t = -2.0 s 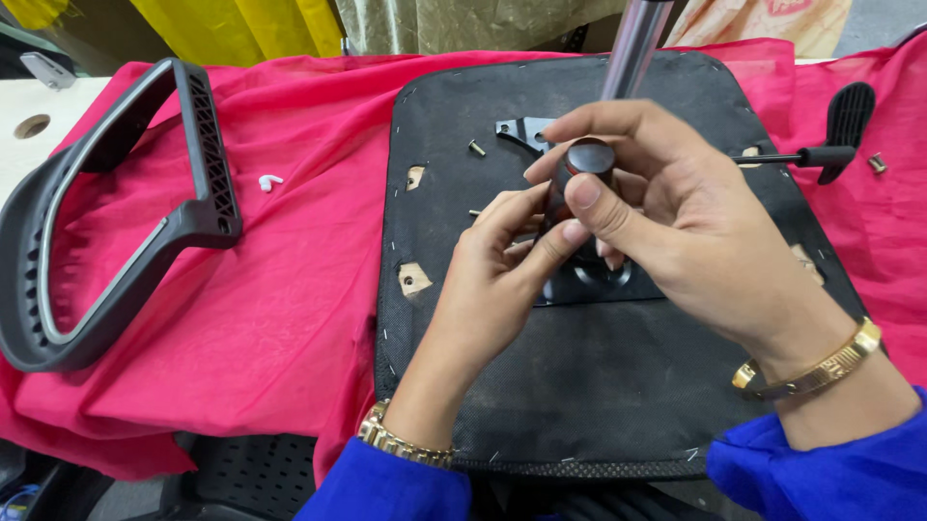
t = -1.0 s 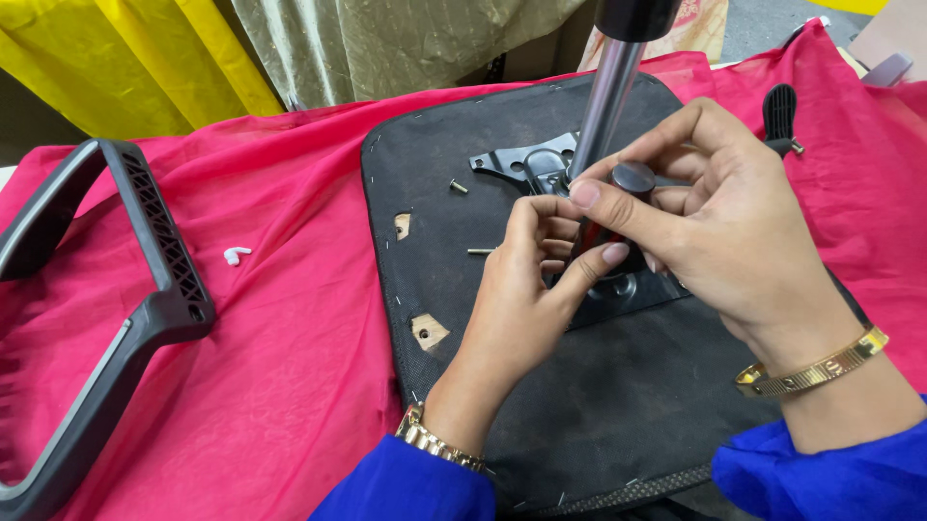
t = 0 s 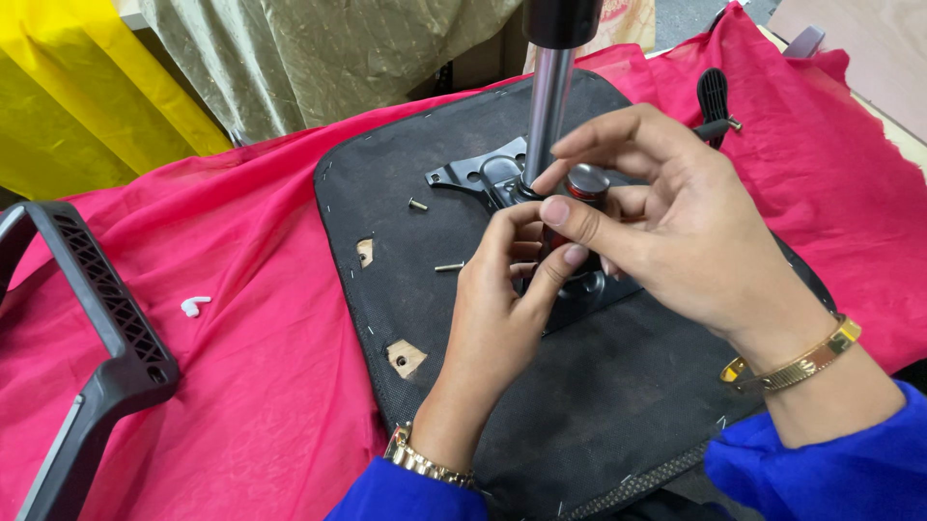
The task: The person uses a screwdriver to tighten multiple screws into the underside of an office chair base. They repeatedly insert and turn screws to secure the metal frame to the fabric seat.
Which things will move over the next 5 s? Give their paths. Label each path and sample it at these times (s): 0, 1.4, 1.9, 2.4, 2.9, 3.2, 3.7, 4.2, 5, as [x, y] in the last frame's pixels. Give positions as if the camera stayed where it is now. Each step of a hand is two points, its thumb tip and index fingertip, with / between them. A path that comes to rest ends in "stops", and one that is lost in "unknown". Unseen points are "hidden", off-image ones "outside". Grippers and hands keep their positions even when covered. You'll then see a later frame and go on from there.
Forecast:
red and black screwdriver: [569, 224] [564, 223] [553, 240] [572, 235] [570, 233] [557, 227] [548, 227] [551, 220] [555, 242]
left hand: [578, 245]/[555, 215] [572, 247]/[548, 221] [593, 268]/[548, 217] [596, 275]/[560, 224] [598, 270]/[555, 234] [574, 255]/[545, 212] [569, 247]/[545, 220] [566, 252]/[528, 209] [574, 271]/[546, 213]
right hand: [561, 207]/[567, 157] [563, 202]/[573, 154] [556, 219]/[560, 170] [569, 201]/[582, 155] [569, 205]/[564, 152] [581, 204]/[552, 161] [567, 207]/[533, 166] [566, 188]/[532, 156] [555, 218]/[567, 172]

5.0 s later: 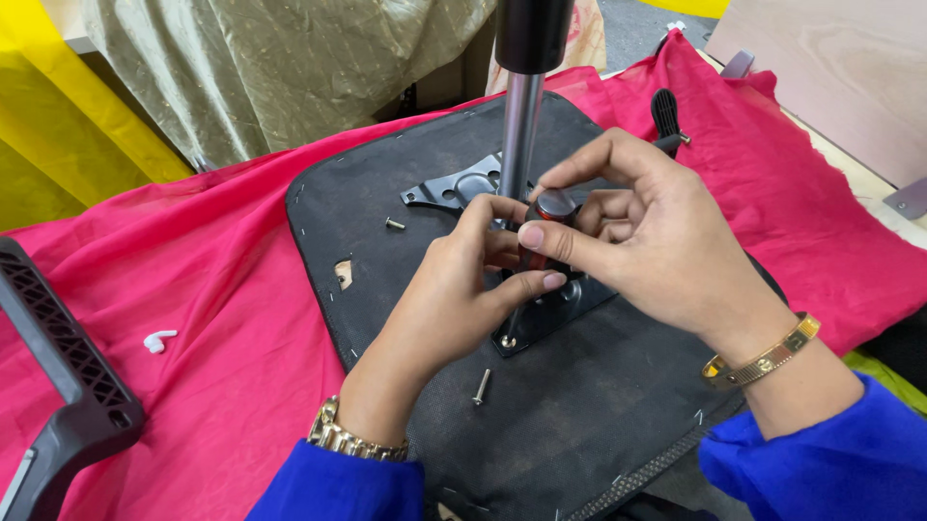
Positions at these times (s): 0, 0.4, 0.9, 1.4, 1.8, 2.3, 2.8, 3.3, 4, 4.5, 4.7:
red and black screwdriver: [539, 253] [533, 263] [539, 260] [528, 254] [520, 246] [520, 248] stops
left hand: [558, 280]/[527, 225] [569, 293]/[542, 234] [568, 277]/[534, 238] [556, 271]/[532, 230] [550, 271]/[528, 246] [549, 281]/[531, 252] [546, 292]/[535, 257] [544, 281]/[522, 258] [547, 281]/[530, 263] [552, 283]/[533, 260] [557, 274]/[532, 253]
right hand: [538, 230]/[547, 185] [538, 247]/[543, 200] [535, 238]/[538, 195] [534, 227]/[537, 183] [538, 213]/[512, 176] [537, 216]/[509, 183] [538, 221]/[512, 193] [556, 215]/[520, 176] [521, 216]/[489, 187] [531, 229]/[486, 199] [528, 226]/[518, 192]

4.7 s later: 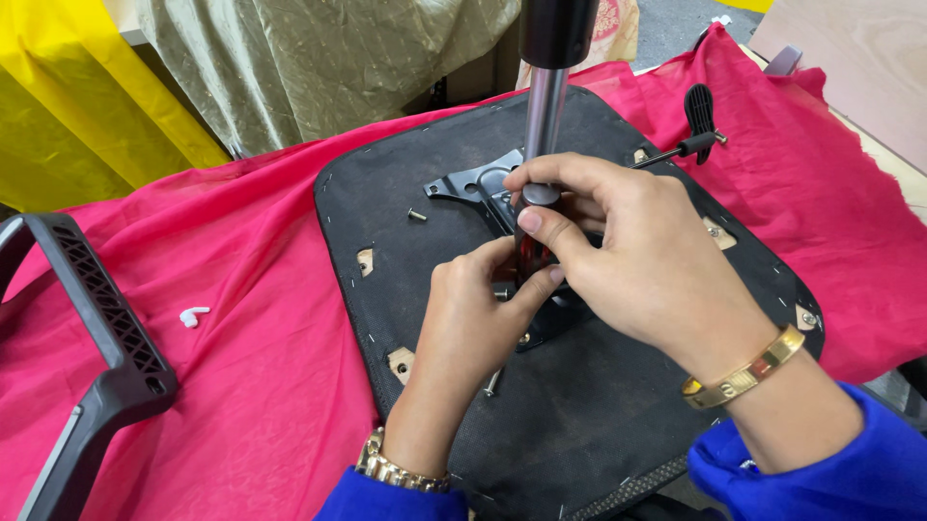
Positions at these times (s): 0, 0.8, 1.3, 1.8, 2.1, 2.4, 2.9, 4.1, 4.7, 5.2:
red and black screwdriver: [533, 246] [566, 234] [569, 233] [560, 236] [565, 235] [572, 241] [567, 251] [583, 235] [596, 239] [591, 243]
short silver screw: [523, 339] hidden hidden hidden hidden hidden hidden [542, 340] stops
short silver screw: [417, 216] [417, 216] [417, 216] [417, 216] [417, 216] [417, 216] [417, 216] [438, 173] [442, 183] [444, 182]
left hand: [563, 272]/[540, 249] [586, 261]/[564, 242] [583, 281]/[559, 226] [567, 280]/[555, 235] [571, 295]/[556, 257] [570, 312]/[561, 251] [553, 323]/[559, 268] [437, 172]/[435, 161] [442, 182]/[443, 174] [443, 184]/[448, 175]
right hand: [534, 222]/[526, 188] [584, 200]/[576, 163] [573, 187]/[557, 164] [561, 230]/[547, 164] [551, 233]/[551, 174] [554, 228]/[573, 168] [548, 232]/[572, 177] [554, 211]/[586, 169] [563, 216]/[599, 172] [558, 223]/[589, 188]

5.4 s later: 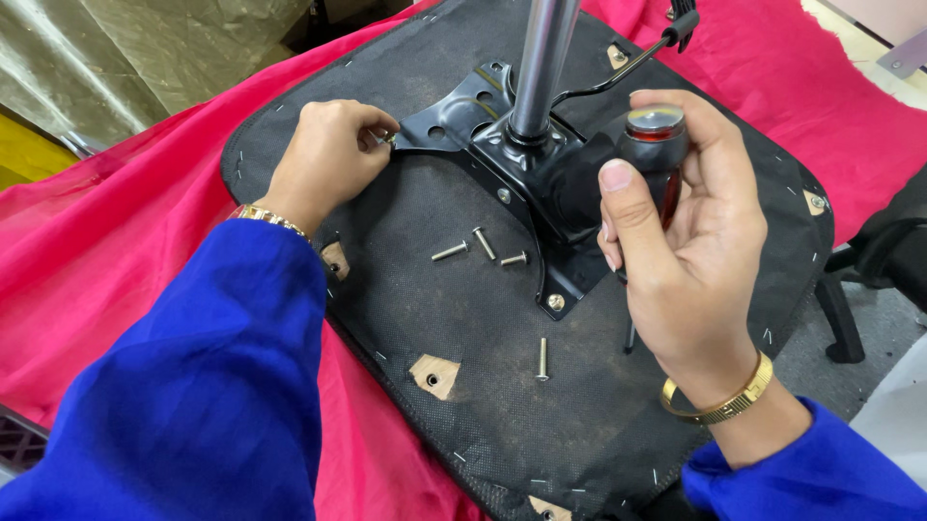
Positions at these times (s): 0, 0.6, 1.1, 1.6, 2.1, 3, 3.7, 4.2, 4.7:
red and black screwdriver: [656, 192] [665, 195] [662, 193] [664, 197] [597, 206] [372, 25] [360, 3] [362, 7] [306, 13]
short silver screw: [388, 137] hidden hidden [387, 138] [385, 136] [382, 134] [383, 131] [379, 125] [371, 131]
right hand: [610, 172]/[642, 118] [615, 163]/[651, 109] [616, 172]/[648, 117] [616, 175]/[648, 113] [556, 200]/[561, 129] outside outside outside outside

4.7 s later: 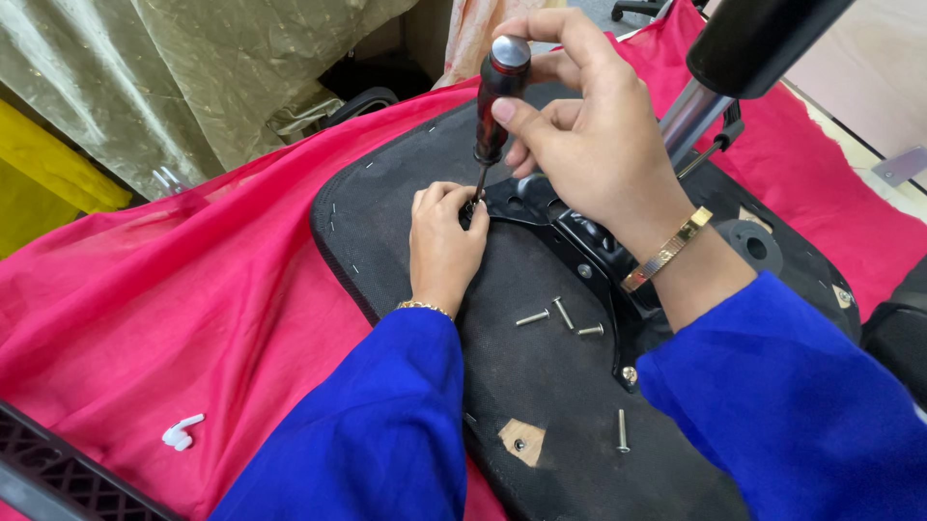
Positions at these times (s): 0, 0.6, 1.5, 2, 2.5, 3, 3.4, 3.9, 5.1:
red and black screwdriver: [494, 123] [505, 115] [506, 118] [518, 131] [514, 131] [511, 132] [511, 147] [506, 140] [509, 133]
left hand: [483, 205]/[478, 195] [483, 206]/[482, 186] [490, 216]/[485, 185] [505, 210]/[475, 149] [542, 122]/[499, 71] [537, 124]/[507, 89] [538, 159]/[504, 102] [538, 147]/[503, 95] [527, 142]/[513, 85]
right hand: [503, 109]/[517, 33] [504, 72]/[535, 16] [519, 93]/[528, 38] [514, 96]/[536, 50] [504, 90]/[545, 51] [520, 106]/[545, 72] [519, 121]/[525, 76] [515, 122]/[502, 78] [507, 131]/[530, 68]

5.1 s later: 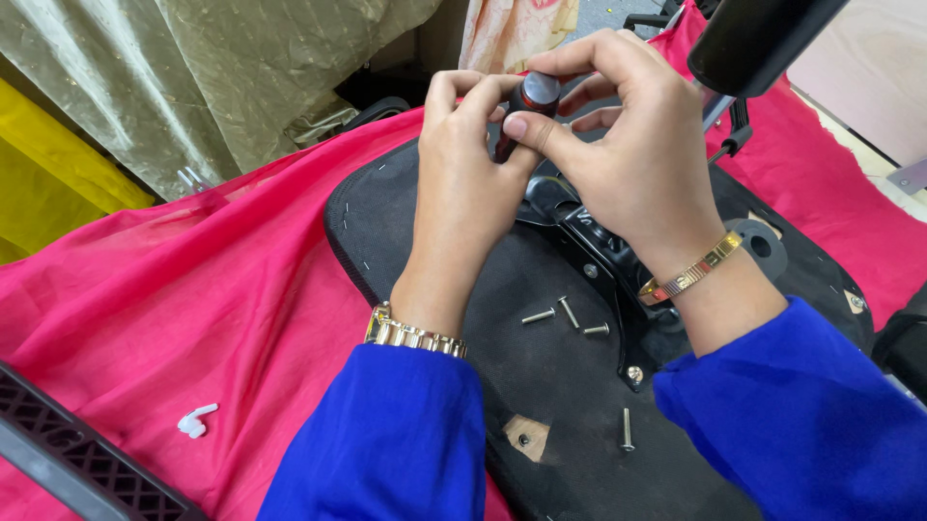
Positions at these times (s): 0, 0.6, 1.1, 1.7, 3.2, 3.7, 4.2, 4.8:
red and black screwdriver: [517, 127] [525, 115] [525, 108] [531, 101] [519, 106] [512, 108] [499, 105] [517, 105]
left hand: [536, 137]/[522, 81] [546, 131]/[525, 71] [544, 135]/[522, 88] [545, 130]/[523, 73] [546, 125]/[506, 79] [545, 135]/[509, 76] [531, 118]/[510, 80] [537, 121]/[505, 80]
right hand: [514, 124]/[536, 63] [521, 100]/[536, 47] [512, 109]/[540, 52] [521, 106]/[534, 38] [528, 90]/[512, 51] [523, 94]/[507, 44] [513, 99]/[487, 50] [549, 98]/[526, 56]

